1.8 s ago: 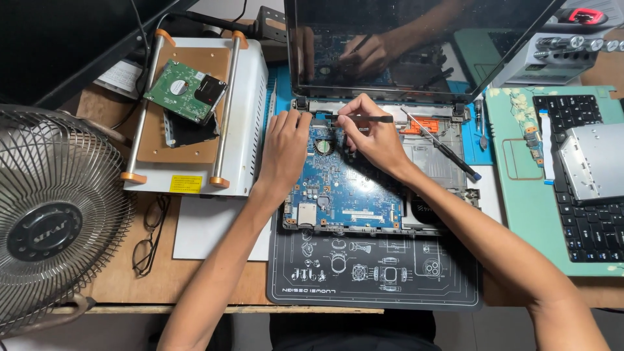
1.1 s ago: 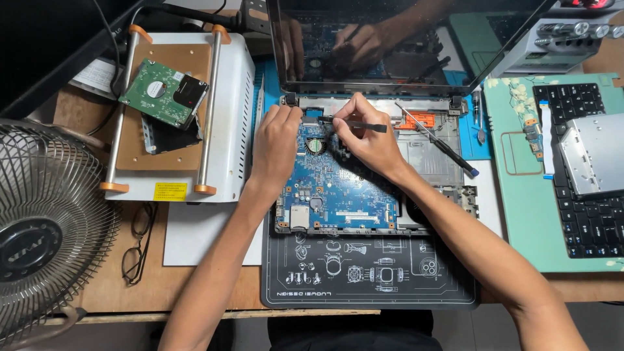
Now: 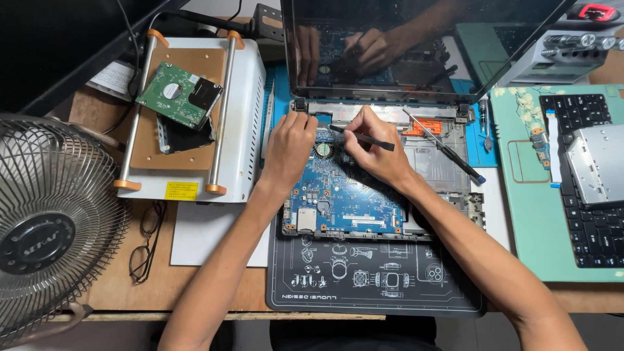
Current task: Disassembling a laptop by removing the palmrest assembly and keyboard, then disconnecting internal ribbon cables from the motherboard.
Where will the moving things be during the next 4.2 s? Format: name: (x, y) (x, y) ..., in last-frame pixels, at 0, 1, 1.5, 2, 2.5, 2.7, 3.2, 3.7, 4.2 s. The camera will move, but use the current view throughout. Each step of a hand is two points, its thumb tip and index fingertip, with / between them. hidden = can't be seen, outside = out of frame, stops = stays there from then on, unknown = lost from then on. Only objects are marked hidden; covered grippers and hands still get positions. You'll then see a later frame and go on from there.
black tweezers: (365, 137) (352, 150) stops
right hand: (346, 132)/(348, 132) (338, 145)/(342, 144) stops

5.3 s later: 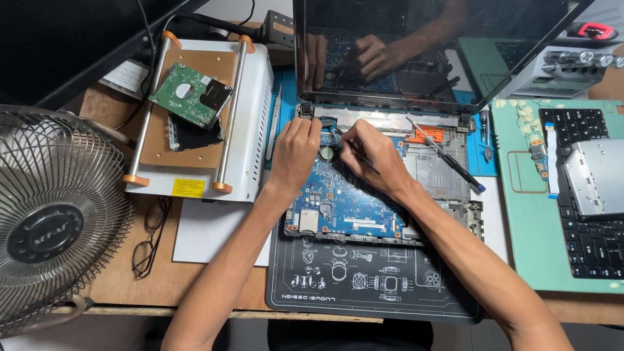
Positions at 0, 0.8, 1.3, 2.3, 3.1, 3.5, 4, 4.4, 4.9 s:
black tweezers: (358, 155) (355, 156) (354, 156) (356, 149) (354, 148) (356, 146) (356, 146) (359, 144) (368, 136)
black display cable with connector: (333, 124) (333, 126) (333, 125) (333, 124) (333, 123) (334, 123) (334, 123) (336, 122) (346, 113)
left hand: (312, 131)/(316, 125) (310, 131)/(314, 127) (309, 132)/(315, 127) (316, 123)/(316, 123) (319, 123)/(316, 123) (319, 119)/(318, 120) (319, 118)/(318, 120) (320, 118)/(319, 118) (312, 121)/(316, 123)
right hand: (343, 145)/(343, 143) (343, 151)/(342, 149) (342, 152)/(340, 149) (340, 142)/(338, 139) (338, 144)/(337, 141) (339, 142)/(337, 140) (339, 141)/(338, 138) (343, 137)/(342, 134) (354, 126)/(353, 125)

